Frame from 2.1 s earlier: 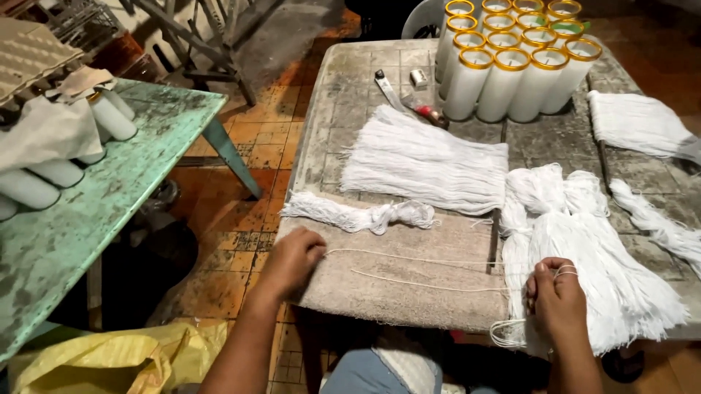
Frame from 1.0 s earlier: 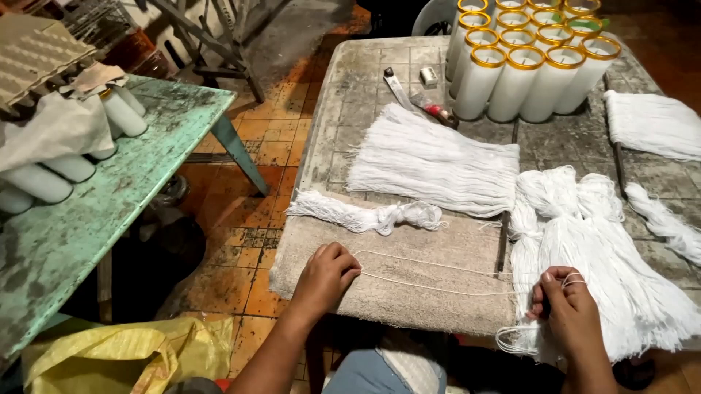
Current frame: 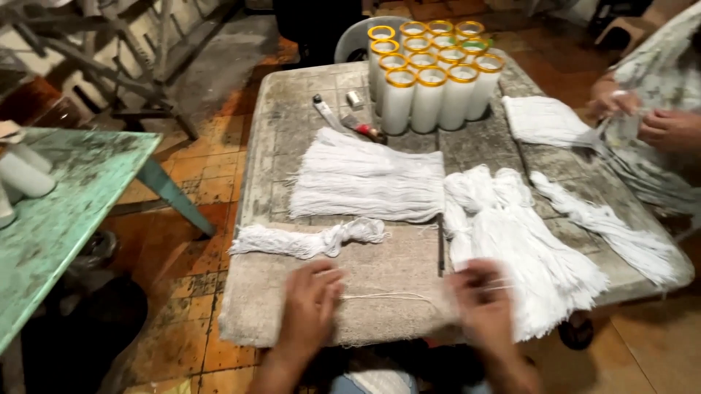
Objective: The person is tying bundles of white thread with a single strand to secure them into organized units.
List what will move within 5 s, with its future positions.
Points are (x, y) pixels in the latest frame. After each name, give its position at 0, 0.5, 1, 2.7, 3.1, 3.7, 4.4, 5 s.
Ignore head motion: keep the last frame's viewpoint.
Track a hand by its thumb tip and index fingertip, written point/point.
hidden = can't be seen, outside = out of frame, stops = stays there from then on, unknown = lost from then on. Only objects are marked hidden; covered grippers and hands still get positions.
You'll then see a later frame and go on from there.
looped white thread strands: (422, 298) (405, 301) (403, 311) (493, 280) (481, 259) (401, 234) (390, 239) (546, 256)
left hand: (339, 284)/(344, 273) (401, 298)/(403, 296) (408, 314)/(409, 312) (398, 290)/(395, 294) (356, 218)/(355, 211) (360, 224)/(357, 220) stops
right hand: (447, 293)/(467, 267) (409, 298)/(423, 274) (387, 298)/(372, 297) (572, 249)/(553, 204) (481, 230)/(477, 229) (381, 232)/(380, 221) (369, 240)/(370, 234) (590, 206)/(576, 210)

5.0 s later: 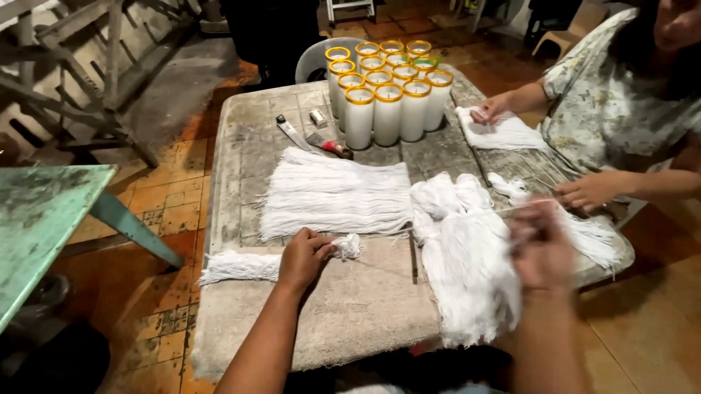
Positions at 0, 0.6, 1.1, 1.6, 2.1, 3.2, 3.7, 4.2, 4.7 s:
looped white thread strands: (509, 257) (386, 286) (385, 293) (357, 309) (358, 306) (357, 311) (345, 310) (372, 297) (362, 315)
left hand: (333, 248)/(328, 244) (383, 291)/(390, 265) (314, 314)/(318, 315) (304, 296)/(291, 316) (245, 301)/(246, 306) (264, 296)/(267, 296) (235, 322)/(234, 322) (234, 326)/(231, 328) (283, 299)/(291, 287)
right hand: (542, 207)/(530, 212) (380, 282)/(383, 285) (426, 268)/(424, 272) (394, 310)/(372, 280) (416, 283)/(409, 256) (403, 296)/(393, 270) (388, 307)/(373, 287) (434, 282)/(436, 253) (394, 302)/(402, 263)

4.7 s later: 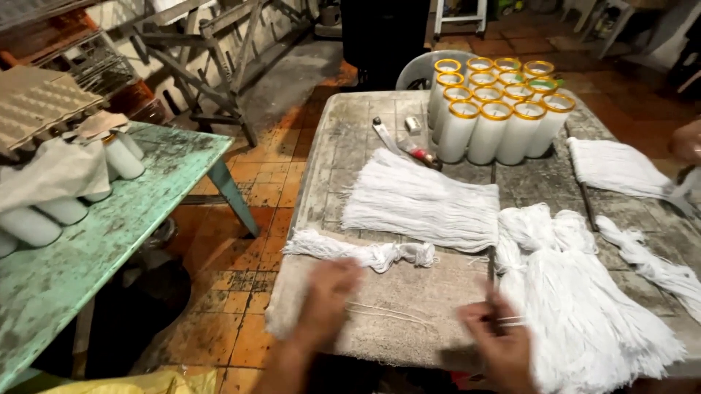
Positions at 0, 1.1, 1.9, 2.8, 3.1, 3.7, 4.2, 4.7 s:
looped white thread strands: (427, 321) (439, 339) (448, 315) (548, 326) (600, 310) (482, 301) stops
left hand: (357, 283)/(365, 274) (450, 339)/(451, 333) (441, 311)/(438, 312) (436, 309)/(433, 312) (428, 258)/(424, 240) (421, 249)/(418, 240) stops
right hand: (463, 318)/(480, 282) (440, 319)/(419, 318) (450, 315)/(452, 313) (606, 296)/(594, 260) (603, 273)/(597, 266) (440, 260)/(440, 258) (423, 260)/(426, 263) (433, 266)/(434, 267)

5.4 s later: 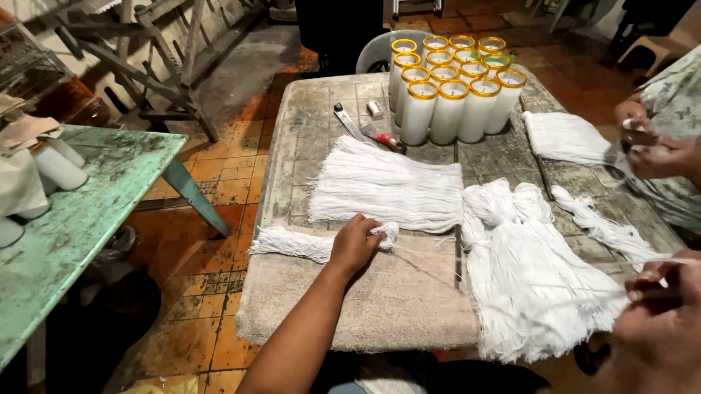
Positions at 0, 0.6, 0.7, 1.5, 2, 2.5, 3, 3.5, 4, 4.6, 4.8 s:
looped white thread strands: (580, 293) (479, 312) (487, 316) (459, 305) (422, 311) (426, 307) (421, 302) (415, 305) (444, 302) (419, 307) (419, 305)
left hand: (384, 235)/(381, 227) (471, 315)/(479, 296) (468, 312)/(474, 310) (441, 325)/(443, 316) (312, 278)/(310, 290) (325, 284)/(326, 285) (321, 277)/(323, 278) (315, 290)/(311, 291) (318, 289)/(316, 286) (418, 311)/(416, 308) (417, 310)/(415, 308)
right hand: (670, 267)/(658, 263) (473, 313)/(470, 312) (491, 320)/(491, 319) (482, 297)/(471, 294) (517, 293)/(528, 314) (507, 294)/(506, 297) (499, 293)/(497, 297) (494, 297)/(498, 309) (520, 286)/(522, 288) (423, 307)/(420, 308) (421, 307)/(417, 303)

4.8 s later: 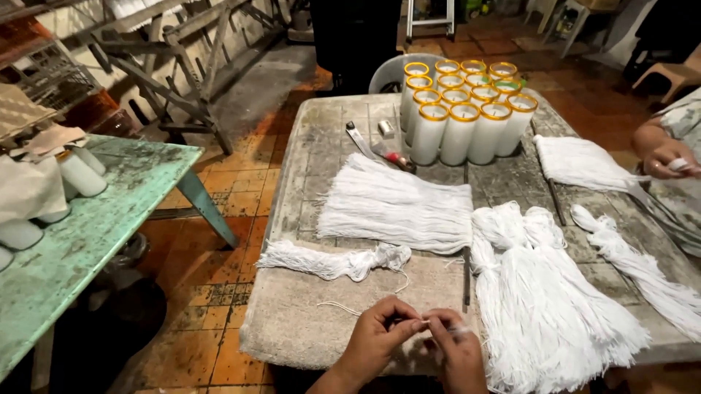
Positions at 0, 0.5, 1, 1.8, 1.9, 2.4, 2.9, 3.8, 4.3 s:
looped white thread strands: (425, 323) (423, 320) (429, 324) (431, 342) (454, 330) (439, 294) (406, 266) (421, 262) (473, 308)
left hand: (424, 327)/(421, 325) (416, 315)/(416, 309) (422, 323)/(419, 322) (427, 327)/(426, 328) (419, 321)/(418, 324) (386, 256)/(384, 247) (383, 248)/(380, 250) stops
right hand: (428, 325)/(424, 320) (425, 326)/(422, 328) (431, 325)/(430, 322) (412, 367)/(423, 342) (483, 324)/(495, 281) (416, 267)/(412, 261) (390, 276)/(391, 268) (406, 263)/(404, 261) (471, 262)/(473, 260)

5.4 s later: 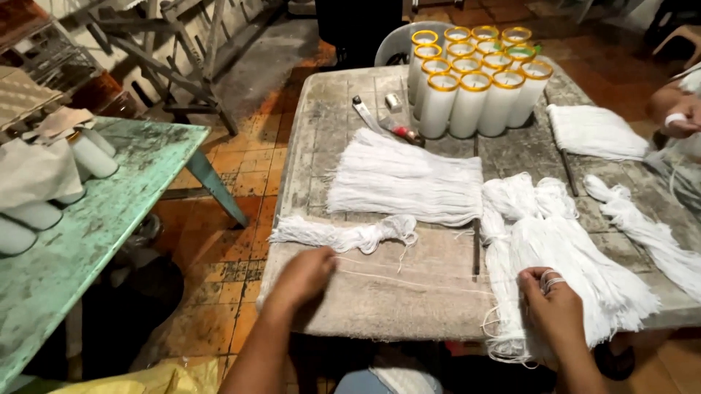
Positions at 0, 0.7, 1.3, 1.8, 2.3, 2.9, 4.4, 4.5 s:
looped white thread strands: (460, 287) (456, 288) (469, 281) (443, 296) (440, 291) (432, 290) (446, 299) (495, 290)
left hand: (336, 260)/(340, 269) (341, 264)/(339, 264) (341, 273)/(340, 274) (368, 268)/(375, 264) (434, 291)/(438, 286) (428, 284)/(427, 283) (435, 296)/(435, 299) (425, 298)/(424, 301)
right hand: (522, 273)/(519, 278) (521, 271)/(520, 275) (560, 277)/(560, 263) (491, 281)/(503, 258) (437, 288)/(451, 264) (429, 289)/(427, 287) (472, 314)/(469, 309) (566, 275)/(569, 263)

